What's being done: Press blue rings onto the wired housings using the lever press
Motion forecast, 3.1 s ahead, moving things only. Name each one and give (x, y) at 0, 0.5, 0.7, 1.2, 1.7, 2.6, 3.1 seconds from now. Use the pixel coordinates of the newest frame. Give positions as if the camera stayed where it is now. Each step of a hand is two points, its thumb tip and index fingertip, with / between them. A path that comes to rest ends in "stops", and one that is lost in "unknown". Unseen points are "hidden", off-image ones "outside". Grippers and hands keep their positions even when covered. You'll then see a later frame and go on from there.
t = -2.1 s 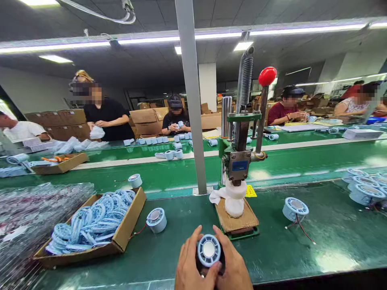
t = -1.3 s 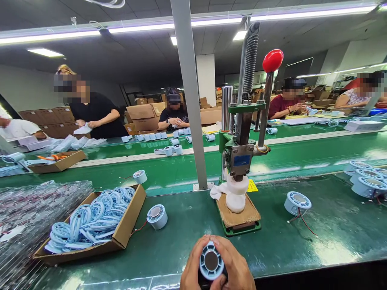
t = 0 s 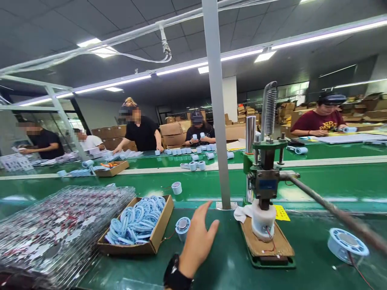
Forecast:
press lever with red knob: (291, 99) (297, 105) (288, 107) (289, 104) (289, 100) stops
blue wired housing: (263, 228) (263, 228) (263, 228) (263, 228) (263, 228) (315, 243) (324, 243)
blue wired housing: (177, 188) (177, 188) (184, 185) (194, 188) (220, 227) (220, 227) (217, 227)
blue spoked ring: (263, 222) (263, 222) (263, 222) (263, 222) (263, 222) (316, 235) (325, 237)
blue spoked ring: hidden hidden hidden hidden hidden (159, 194) (202, 259)
left hand: (215, 222)/(212, 203) (190, 230)/(189, 219) (184, 196)/(184, 186) (197, 189)/(193, 187) (189, 203)/(184, 204) (162, 189)/(161, 190) (199, 244)/(207, 239)

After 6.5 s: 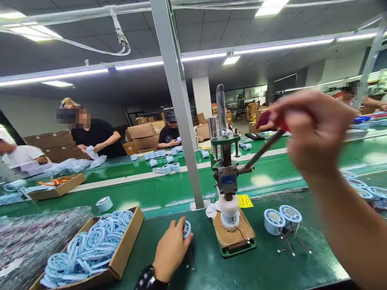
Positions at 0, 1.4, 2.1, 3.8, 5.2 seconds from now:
press lever with red knob: (287, 122) (242, 101) (242, 101) (242, 101) hidden
blue wired housing: (185, 230) (203, 226) (213, 270) (211, 273) (228, 222)
blue wired housing: (230, 217) (268, 215) stops
blue wired housing: (104, 205) (104, 205) (104, 205) (104, 205) (139, 201)
blue spoked ring: (230, 211) (269, 210) (266, 213) stops
blue spoked ring: hidden hidden (177, 276) (211, 269) (228, 219)
right hand: (285, 124)/(264, 125) (266, 221)/(254, 209) (214, 281)/(202, 256) (231, 255)/(211, 223) unknown

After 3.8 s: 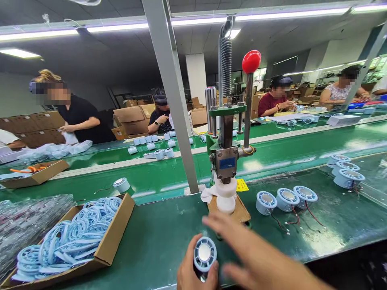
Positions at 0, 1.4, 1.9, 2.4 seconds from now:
press lever with red knob: (251, 61) hidden (244, 75) (242, 82)
blue wired housing: (205, 256) (223, 207) stops
blue spoked ring: (205, 252) (224, 204) stops
left hand: (210, 254)/(201, 233) (139, 177)/(134, 173) unknown

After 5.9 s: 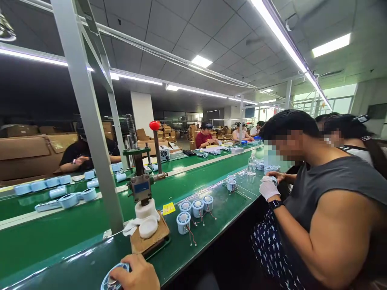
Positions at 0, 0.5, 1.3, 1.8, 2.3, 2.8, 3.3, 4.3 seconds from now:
press lever with red knob: (155, 126) (155, 126) (155, 126) (155, 126) (155, 126) (159, 129) (161, 130) (186, 188)
blue wired housing: hidden (114, 286) outside outside outside (150, 237) (157, 238) (158, 236)
blue spoked ring: hidden hidden outside outside outside (150, 232) (157, 232) (158, 230)

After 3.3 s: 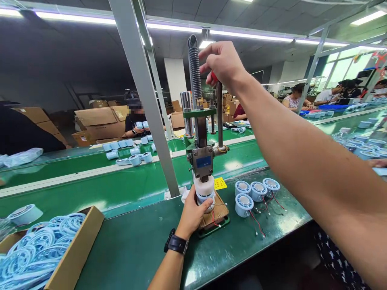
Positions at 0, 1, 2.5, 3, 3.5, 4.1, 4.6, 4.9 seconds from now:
press lever with red knob: (218, 72) (299, 166) (215, 79) stops
blue wired housing: (244, 205) (244, 205) hidden hidden hidden (250, 189) stops
blue wired housing: (205, 200) (205, 199) hidden hidden hidden (253, 203) stops
blue wired housing: (25, 214) (25, 214) (25, 214) (25, 214) (64, 205) (146, 245) (150, 256) (150, 259)
blue spoked ring: (244, 201) (244, 201) hidden hidden hidden (251, 186) stops
blue spoked ring: (205, 195) (205, 194) hidden hidden hidden (253, 199) stops
blue spoked ring: hidden hidden hidden hidden hidden hidden (44, 252) (49, 233)
left hand: (213, 199)/(205, 184) (210, 205)/(198, 180) (143, 208)/(141, 198) (140, 191)/(135, 187) (85, 198)/(78, 199) (160, 218)/(147, 222) (86, 225)/(80, 225) (68, 221)/(55, 233)
right hand: (211, 63)/(198, 61) (286, 133)/(268, 138) unknown

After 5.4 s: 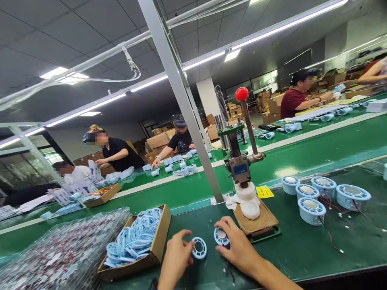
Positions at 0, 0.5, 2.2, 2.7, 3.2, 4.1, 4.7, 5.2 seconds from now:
press lever with red knob: (242, 94) (242, 94) (242, 94) (240, 94) (327, 221) (237, 90) stops
blue wired housing: (222, 236) (239, 246) (242, 197) (241, 202) (242, 199) (243, 188) (275, 191) (287, 203)
blue spoked ring: (198, 248) (206, 245) (243, 194) (242, 198) (242, 196) (242, 187) (275, 189) (288, 199)
left hand: (190, 239)/(192, 233) (206, 258)/(209, 239) (251, 198)/(247, 188) (251, 209)/(234, 186) (251, 206)/(236, 185) (190, 186)/(189, 183) (195, 192)/(195, 191) (209, 204)/(208, 202)
right hand: (222, 247)/(213, 229) (245, 268)/(234, 234) unknown

